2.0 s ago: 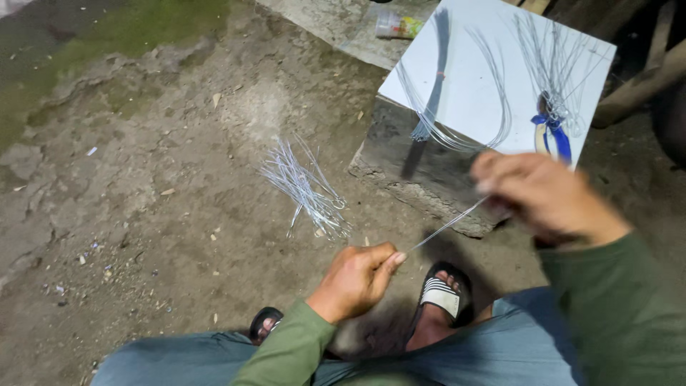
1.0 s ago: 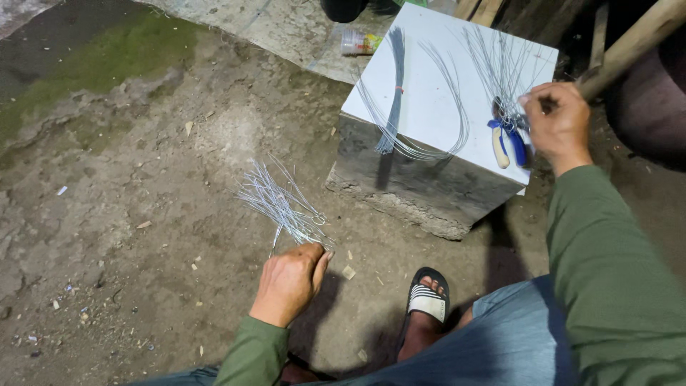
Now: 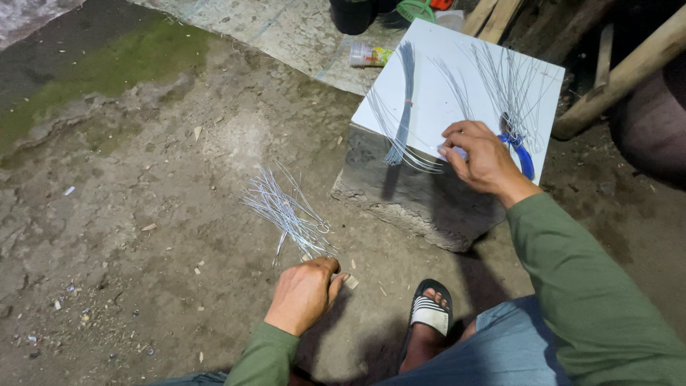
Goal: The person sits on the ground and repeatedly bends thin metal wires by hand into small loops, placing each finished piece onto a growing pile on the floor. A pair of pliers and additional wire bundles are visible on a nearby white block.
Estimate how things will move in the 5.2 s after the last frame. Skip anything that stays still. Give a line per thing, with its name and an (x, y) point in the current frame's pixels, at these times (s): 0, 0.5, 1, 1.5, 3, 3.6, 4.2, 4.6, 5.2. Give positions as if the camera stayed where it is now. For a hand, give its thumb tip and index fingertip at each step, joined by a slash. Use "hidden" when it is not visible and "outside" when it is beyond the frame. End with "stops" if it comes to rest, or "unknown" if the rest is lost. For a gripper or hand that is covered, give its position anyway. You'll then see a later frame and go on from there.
thin metal wire: (442, 161) (388, 226) (311, 321) (331, 284) (306, 297) (342, 254) (338, 250) (316, 285) (307, 281)
left hand: (343, 277)/(333, 274) (354, 263)/(359, 260) (185, 238)/(197, 218) (160, 253)/(155, 234) (268, 237)/(278, 224) (335, 263)/(336, 256) (322, 248)/(336, 248) (290, 237)/(306, 235) (273, 233)/(286, 232)
right hand: (442, 150)/(445, 146) (500, 134)/(496, 156) (355, 323)/(337, 313) (358, 268)/(352, 249) (335, 308)/(325, 295) (352, 248)/(349, 245) (351, 244)/(344, 233) (327, 286)/(319, 279) (326, 288)/(324, 295)

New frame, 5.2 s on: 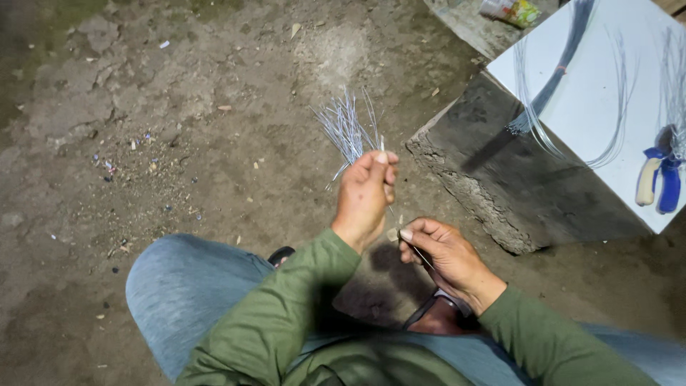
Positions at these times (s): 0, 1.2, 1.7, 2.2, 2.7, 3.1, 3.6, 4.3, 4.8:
thin metal wire: (394, 218) (373, 204) (372, 198) (406, 159) (354, 201) (411, 170) (359, 204) (428, 155) (424, 158)
left hand: (383, 156)/(395, 161) (312, 115)/(322, 115) (305, 104)/(317, 107) (335, 124)/(308, 102) (442, 217)/(441, 207) (444, 207)/(444, 206) (444, 205)/(441, 204) (456, 216)/(440, 225) (449, 217)/(445, 236)
right hand: (408, 232)/(403, 237) (419, 241)/(421, 254) (424, 241)/(425, 252) (442, 216)/(443, 224) (453, 219)/(453, 222) (461, 211)/(449, 220) (458, 214)/(452, 221) (462, 222)/(464, 221) (466, 236)/(468, 225)

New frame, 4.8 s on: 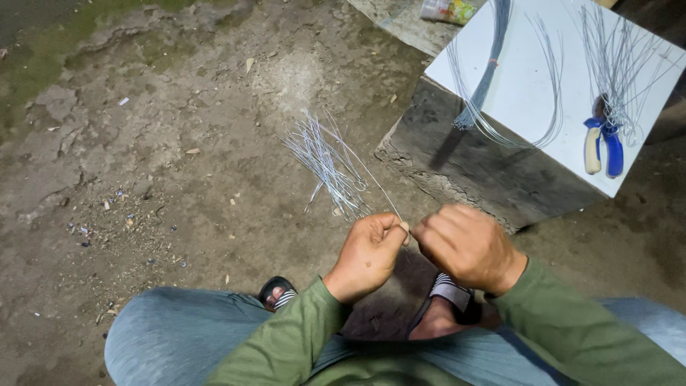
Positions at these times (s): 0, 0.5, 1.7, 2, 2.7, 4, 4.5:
thin metal wire: (370, 175) (343, 227) (415, 241) (404, 216) (416, 219) outside (651, 73)
left hand: (407, 226)/(407, 245) (404, 236)/(393, 242) (413, 242)/(402, 247) (409, 240)/(408, 257) (408, 232)/(410, 214) (353, 190)/(348, 200) (385, 220)/(370, 221)
right hand: (423, 242)/(421, 231) (421, 234)/(415, 241) (425, 241)/(420, 246) (430, 251)/(428, 241) (438, 217)/(438, 223) outside (644, 106)/(649, 109)

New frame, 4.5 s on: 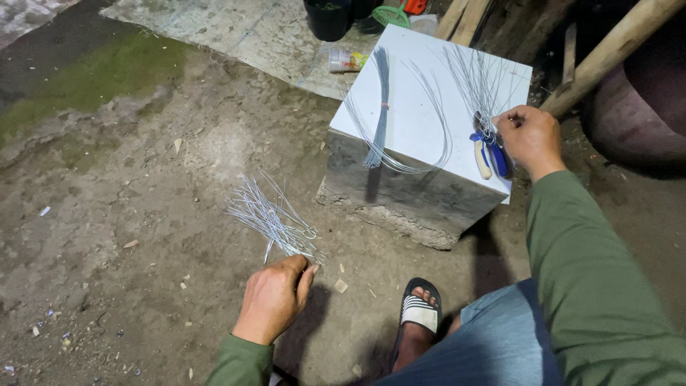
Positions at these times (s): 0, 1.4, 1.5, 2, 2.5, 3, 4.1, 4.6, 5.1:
thin metal wire: hidden (430, 164) (434, 158) (399, 213) (304, 308) (353, 294) (340, 325) (343, 363) (342, 369)
left hand: (314, 269)/(302, 273) (323, 281)/(313, 280) (325, 279)/(315, 280) (291, 257)/(296, 230) (146, 270)/(145, 250) (190, 254)/(198, 239) (180, 251)/(194, 234) (187, 249)/(199, 230) (186, 248)/(198, 229)
right hand: (496, 117)/(502, 118) (435, 156)/(438, 149) (443, 145)/(447, 139) (411, 209)/(421, 204) (336, 278)/(331, 261) (357, 233)/(347, 204) (342, 281)/(327, 263) (333, 338)/(318, 324) (331, 339)/(315, 323)

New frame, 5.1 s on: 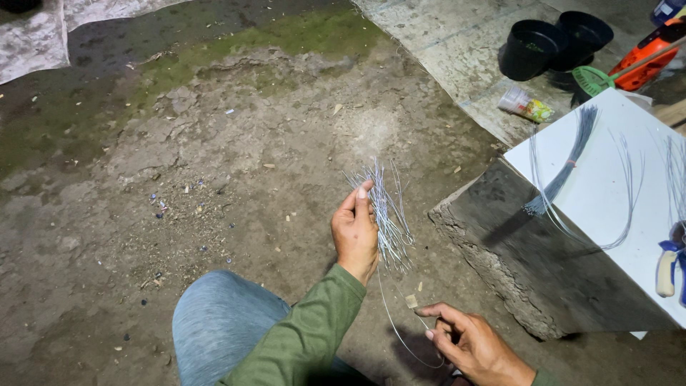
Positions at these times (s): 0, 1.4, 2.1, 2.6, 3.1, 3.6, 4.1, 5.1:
thin metal wire: (432, 366) (411, 300) (423, 288) (439, 296) (467, 257) (421, 295) (421, 294) (395, 265)
left hand: (363, 192)/(373, 182) (398, 208)/(405, 200) (421, 226)/(432, 220) (462, 261)/(468, 258) (460, 258)/(468, 255) (422, 226)/(436, 224) (413, 222)/(427, 222) (357, 185)/(368, 182)
right hand: (428, 335)/(416, 313) (424, 308)/(423, 285) (422, 296)/(419, 292) (474, 258)/(476, 241) (479, 262)/(484, 239) (426, 297)/(420, 290) (428, 296)/(424, 303) (432, 306)/(431, 318)

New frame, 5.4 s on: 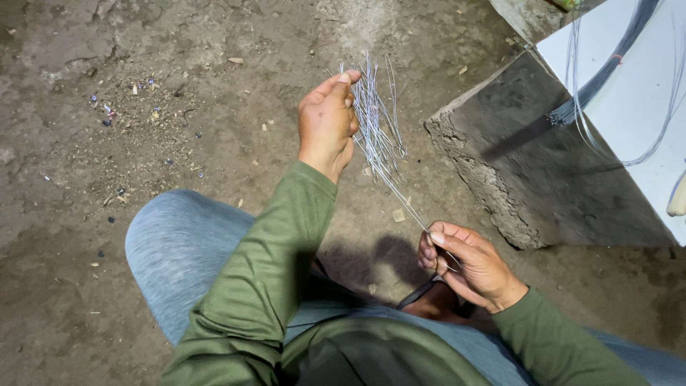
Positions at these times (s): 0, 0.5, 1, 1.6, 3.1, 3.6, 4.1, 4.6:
thin metal wire: (393, 188) (401, 181) (403, 175) (431, 121) (407, 129) (460, 168) (463, 159) (475, 185)
left hand: (345, 78)/(359, 75) (344, 60)/(363, 53) (343, 56)/(361, 48) (420, 116)/(392, 87) (474, 194)/(473, 192) (483, 207)/(472, 212) (481, 211)/(461, 218) (472, 210)/(464, 231)
right hand: (436, 234)/(435, 249) (443, 232)/(441, 247) (453, 224)/(447, 240) (489, 199)/(488, 209) (489, 207)/(480, 215) (486, 213)/(480, 218) (491, 215)/(489, 218) (499, 234)/(500, 214)

